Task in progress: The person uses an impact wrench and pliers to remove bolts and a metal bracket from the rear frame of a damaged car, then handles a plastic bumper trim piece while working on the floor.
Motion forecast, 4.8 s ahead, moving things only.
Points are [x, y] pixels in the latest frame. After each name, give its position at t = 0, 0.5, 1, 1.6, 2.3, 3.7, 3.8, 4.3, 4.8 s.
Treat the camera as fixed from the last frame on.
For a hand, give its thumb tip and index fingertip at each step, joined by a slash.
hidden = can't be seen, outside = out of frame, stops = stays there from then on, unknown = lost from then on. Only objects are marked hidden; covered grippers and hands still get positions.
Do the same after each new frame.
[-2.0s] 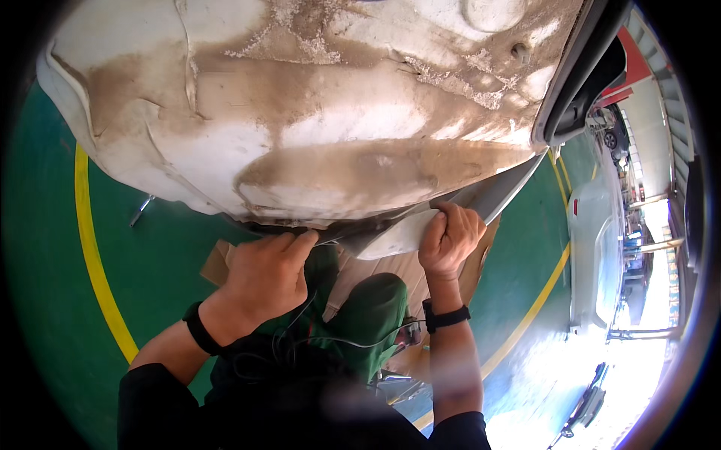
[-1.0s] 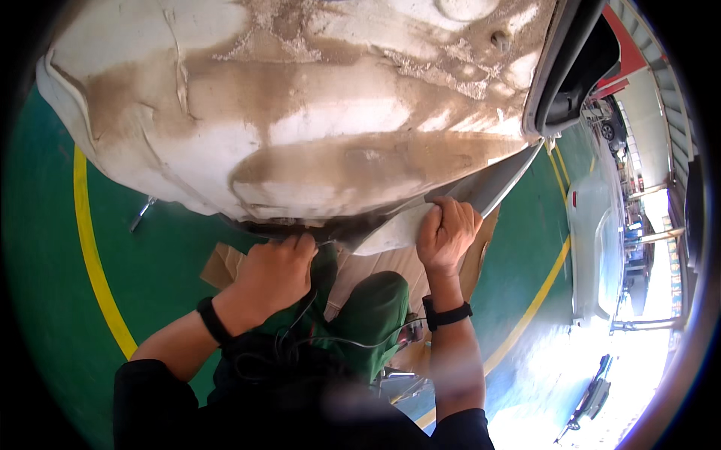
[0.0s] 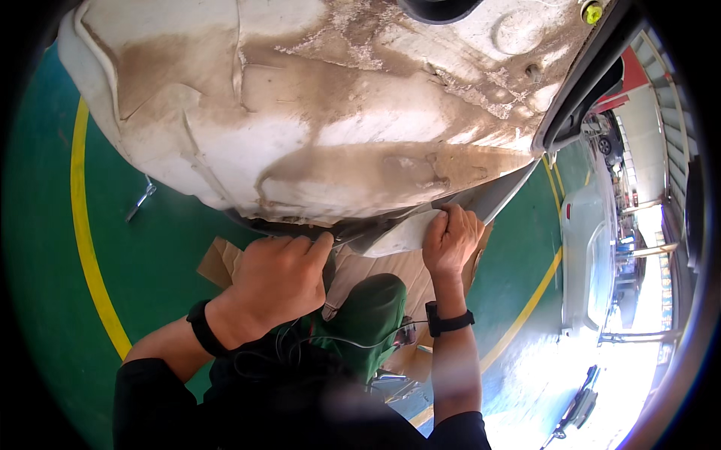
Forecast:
small dark spanner: [337, 241] hidden hidden hidden [327, 239] [356, 292] [354, 294] [362, 294] [373, 293]
black-handled flat screwdriver: hidden hidden hidden hidden hidden [333, 393] [332, 393] [378, 375] [509, 293]
left hand: [310, 268]/[320, 246] [328, 272]/[325, 265] [342, 276]/[343, 267] [325, 272]/[337, 248] [314, 245]/[312, 242] [333, 268]/[330, 268] [336, 272]/[335, 270] [356, 290]/[360, 279] [328, 278]/[319, 245]
right hand: [443, 214]/[440, 211] [443, 215]/[439, 212] [442, 216]/[438, 213] [441, 215]/[437, 212] [441, 215]/[438, 212] [345, 388]/[348, 393] [344, 387]/[349, 391] [386, 393]/[381, 395] [564, 310]/[551, 311]

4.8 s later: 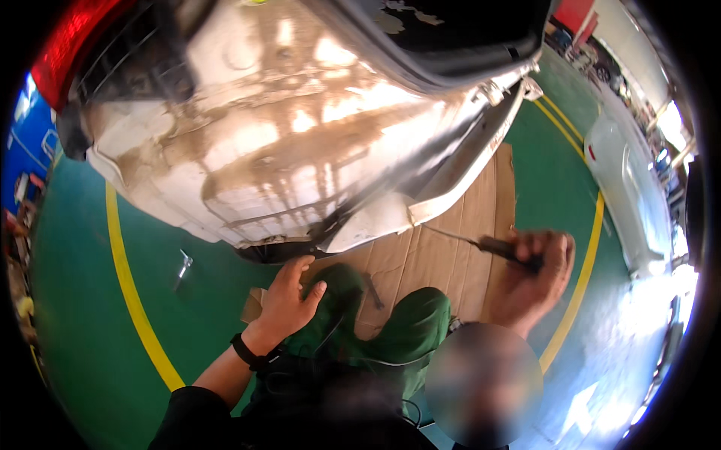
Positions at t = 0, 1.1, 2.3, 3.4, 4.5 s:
black-handled flat screwdriver: [487, 244] [359, 216] [366, 283] [386, 311] [385, 256]
left hand: [324, 286]/[312, 260] [351, 261]/[346, 245] [352, 264]/[343, 243] [341, 255]/[342, 238] [351, 263]/[349, 227]
right hand: [564, 239]/[549, 247] [410, 194]/[405, 210] [395, 221]/[373, 234] [391, 260]/[386, 253] [378, 252]/[383, 213]

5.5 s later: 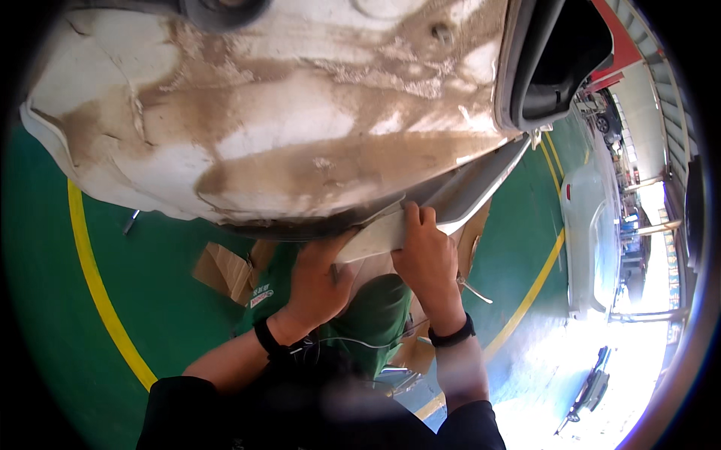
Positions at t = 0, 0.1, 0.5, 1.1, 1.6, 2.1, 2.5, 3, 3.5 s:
black-handled flat screwdriver: [463, 283] [463, 285] [462, 284] [457, 275] [448, 259] [443, 248] [443, 251] [448, 266] [460, 288]
left hand: [347, 268]/[354, 231] [349, 270]/[354, 235] [339, 240]/[336, 223] [341, 214]/[339, 209] [330, 194]/[334, 194] [312, 189]/[318, 185] [325, 187]/[332, 188] [333, 195]/[338, 199] [346, 214]/[347, 216]
right hand: [406, 246]/[414, 212] [407, 244]/[414, 209] [404, 245]/[412, 209] [407, 232]/[410, 207] [399, 222]/[404, 200] [394, 216]/[400, 195] [397, 219]/[402, 197] [400, 227]/[407, 198] [406, 240]/[413, 203]

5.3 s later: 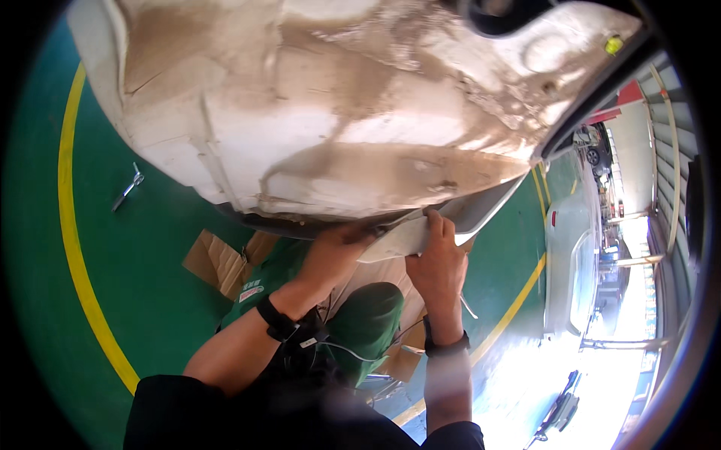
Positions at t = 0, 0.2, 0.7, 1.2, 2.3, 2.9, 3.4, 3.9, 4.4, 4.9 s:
black-handled flat screwdriver: [464, 301] [457, 296] [441, 281] [427, 268] [394, 246] [445, 289] [447, 344] [388, 368] [334, 379] [330, 378]
left hand: [372, 236]/[375, 227] [356, 232]/[357, 225] [358, 242]/[346, 222] [357, 244]/[342, 225] [339, 223]/[334, 223] [330, 247]/[316, 244] [362, 266]/[362, 218] [353, 229]/[342, 186] [374, 197]/[343, 166] [384, 190]/[347, 159]
right hand: [421, 250]/[433, 214] [417, 246]/[427, 216] [401, 221]/[409, 201] [396, 228]/[407, 208] [380, 215]/[382, 204] [407, 249]/[417, 220] [462, 288]/[471, 278] [386, 368]/[386, 365] [331, 379]/[331, 376] [328, 378]/[330, 375]

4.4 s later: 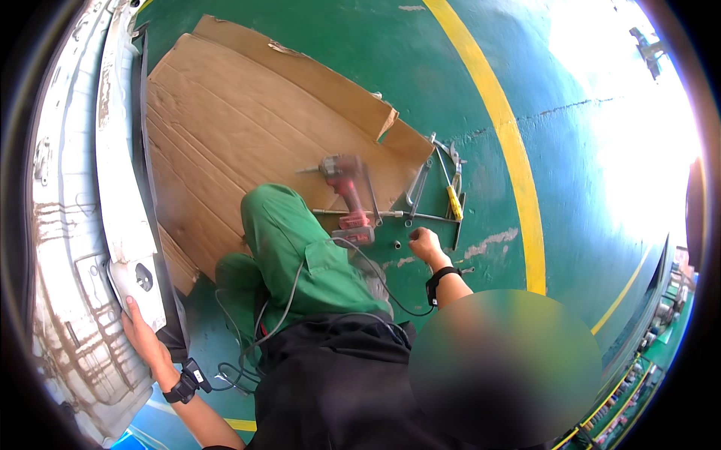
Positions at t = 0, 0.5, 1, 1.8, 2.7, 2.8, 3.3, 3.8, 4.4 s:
small dark spanner: [248, 245] [248, 245] [248, 245] [248, 245] [248, 245] [248, 245] [266, 241] [235, 268] hidden
red cordless impact wrench: [348, 193] [348, 193] [348, 193] [348, 193] [348, 193] [333, 175] [329, 190] [321, 190] hidden
left hand: [127, 299]/[130, 300] [120, 294]/[125, 298] [117, 295]/[121, 296] [118, 298]/[123, 299] [186, 358]/[176, 349] [219, 337]/[214, 332] [265, 241]/[264, 233] [244, 276]/[241, 271] outside
right hand: [412, 240]/[412, 236] [414, 241]/[414, 233] [412, 246]/[419, 239] [384, 205]/[392, 199] [370, 184]/[380, 183] [371, 185]/[381, 184] [356, 196]/[374, 192] [352, 197]/[362, 201] unknown

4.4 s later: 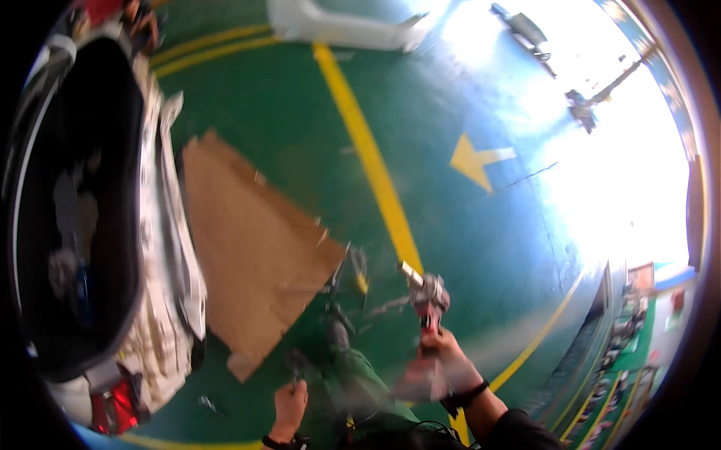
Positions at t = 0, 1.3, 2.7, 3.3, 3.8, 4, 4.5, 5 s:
small dark spanner: [296, 373] hidden [244, 56] [219, 115] [204, 135] [198, 133] [178, 128] [171, 127]
red cordless impact wrench: [428, 317] [519, 44] outside [190, 64] [188, 93] [192, 106] [191, 119] [189, 113]
left hand: [304, 382]/[306, 398] [499, 92]/[485, 82] [241, 13]/[228, 27] [223, 80]/[219, 92] [208, 104]/[201, 112] [201, 106]/[194, 112] [199, 114]/[190, 124] [176, 127]/[179, 122]
right hand: [424, 337]/[421, 336] [494, 105]/[486, 85] [249, 47]/[242, 52] [222, 109]/[219, 111] [209, 128]/[204, 130] [204, 122]/[194, 127] [202, 128]/[195, 135] [201, 124]/[194, 125]

